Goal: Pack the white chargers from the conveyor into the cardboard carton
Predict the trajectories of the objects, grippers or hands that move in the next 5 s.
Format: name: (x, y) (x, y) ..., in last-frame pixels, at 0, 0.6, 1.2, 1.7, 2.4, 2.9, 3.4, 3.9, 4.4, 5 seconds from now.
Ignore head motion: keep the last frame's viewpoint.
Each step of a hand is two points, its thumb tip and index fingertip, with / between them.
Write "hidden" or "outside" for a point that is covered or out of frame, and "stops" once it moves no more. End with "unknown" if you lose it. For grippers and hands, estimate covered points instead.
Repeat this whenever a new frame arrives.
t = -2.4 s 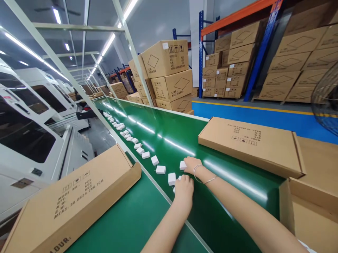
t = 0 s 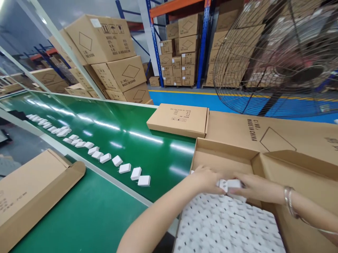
white USB charger: (144, 181) (144, 181) (149, 188) (164, 186) (193, 198) (189, 207) hidden hidden hidden hidden
pair of white chargers: (130, 171) (130, 171) (139, 174) (135, 171) (164, 207) (167, 208) (254, 185) hidden hidden hidden
pair of white chargers: hidden hidden hidden hidden (137, 171) (137, 171) (137, 171) (137, 171) (137, 171) (151, 176)
left hand: (229, 195)/(224, 182) (185, 168)/(196, 162) (146, 177)/(143, 175) (134, 176)/(136, 163) (174, 214)/(175, 195) (178, 214)/(178, 198) (258, 201)/(244, 175) (268, 202)/(252, 198) (147, 181)/(155, 176) (119, 173)/(128, 168)
right hand: (230, 189)/(232, 186) (231, 177)/(228, 184) (151, 192)/(149, 185) (168, 192)/(167, 182) (199, 190)/(185, 189) (197, 198)/(181, 198) unknown

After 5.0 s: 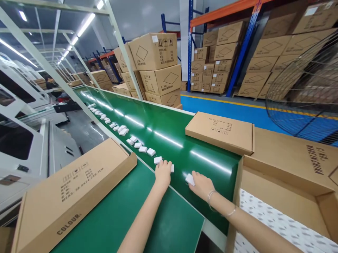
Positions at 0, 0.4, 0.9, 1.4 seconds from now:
pair of white chargers: (169, 167) (164, 170) (155, 188) (227, 207)
pair of white chargers: (190, 179) (171, 156) (163, 165) (248, 206)
left hand: (166, 169)/(171, 167) (163, 175)/(167, 168) (161, 191)/(160, 178) (226, 209)/(228, 190)
right hand: (191, 182)/(192, 178) (167, 160)/(169, 156) (162, 168)/(160, 162) (236, 206)/(233, 190)

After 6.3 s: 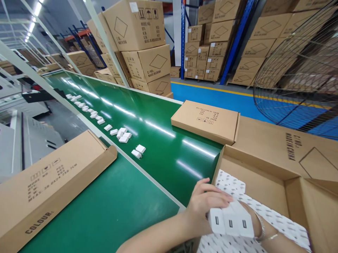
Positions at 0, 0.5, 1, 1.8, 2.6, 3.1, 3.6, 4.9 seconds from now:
row of three white chargers: (231, 221) (235, 216) (273, 198) hidden hidden hidden hidden hidden
pair of white chargers: (139, 151) (139, 151) (139, 151) (139, 151) (156, 154) (158, 160) (202, 188) hidden
left hand: (232, 218)/(229, 209) (233, 227)/(232, 206) (219, 206)/(221, 185) (155, 163)/(161, 161) (155, 155)/(152, 152) (157, 165)/(160, 155) (205, 190)/(204, 177) (208, 212)/(209, 204)

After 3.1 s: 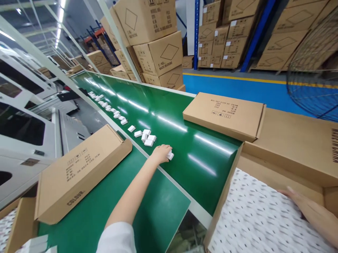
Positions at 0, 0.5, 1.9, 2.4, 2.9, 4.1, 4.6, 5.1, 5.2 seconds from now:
pair of white chargers: (170, 155) (217, 190) hidden hidden hidden hidden hidden hidden hidden
white USB charger: (148, 143) (148, 143) (148, 143) (154, 153) (197, 187) hidden hidden hidden hidden
bunch of four white chargers: hidden hidden (154, 143) (154, 143) (154, 143) (154, 143) (165, 157) (170, 162) (168, 165)
left hand: (168, 159)/(172, 150) (219, 189)/(218, 175) (222, 211)/(222, 202) (158, 155)/(163, 152) (195, 184)/(201, 177) (203, 187)/(208, 189) (168, 156)/(164, 155) (179, 161)/(177, 154) (172, 162)/(177, 154)

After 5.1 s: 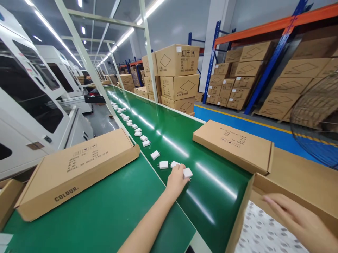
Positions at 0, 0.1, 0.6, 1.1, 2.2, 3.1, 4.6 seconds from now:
bunch of four white chargers: (182, 171) (181, 173) (185, 179) (184, 183) (187, 181) (271, 230) (258, 189)
pair of white chargers: hidden hidden hidden hidden hidden (166, 168) (180, 177)
left hand: (186, 178)/(185, 170) (179, 176)/(185, 169) (188, 184)/(194, 174) (191, 193)/(193, 181) (182, 186)/(186, 174) (188, 181)/(193, 183) (180, 179)/(181, 176)

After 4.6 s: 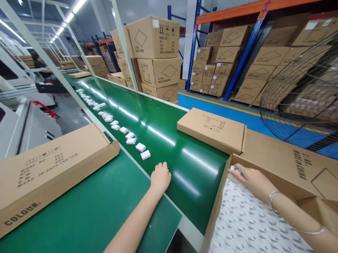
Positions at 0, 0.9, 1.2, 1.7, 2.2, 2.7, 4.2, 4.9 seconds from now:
pair of white chargers: (166, 169) (148, 152) (160, 163) (164, 172) (164, 169) (164, 167) (257, 250) outside
pair of white chargers: hidden hidden (141, 150) (144, 156) (132, 144) (172, 161) (240, 216) (255, 221)
left hand: (165, 171)/(166, 167) (152, 156)/(154, 154) (161, 164)/(158, 160) (166, 176)/(163, 168) (161, 170)/(165, 169) (166, 172)/(162, 167) (158, 169)/(163, 168) (158, 167)/(162, 166)
right hand: (231, 170)/(233, 172) (238, 171)/(230, 167) (235, 174)/(231, 166) (146, 155)/(149, 151) (130, 151)/(131, 147) (173, 165)/(172, 160) (235, 191)/(224, 207) (243, 192)/(231, 209)

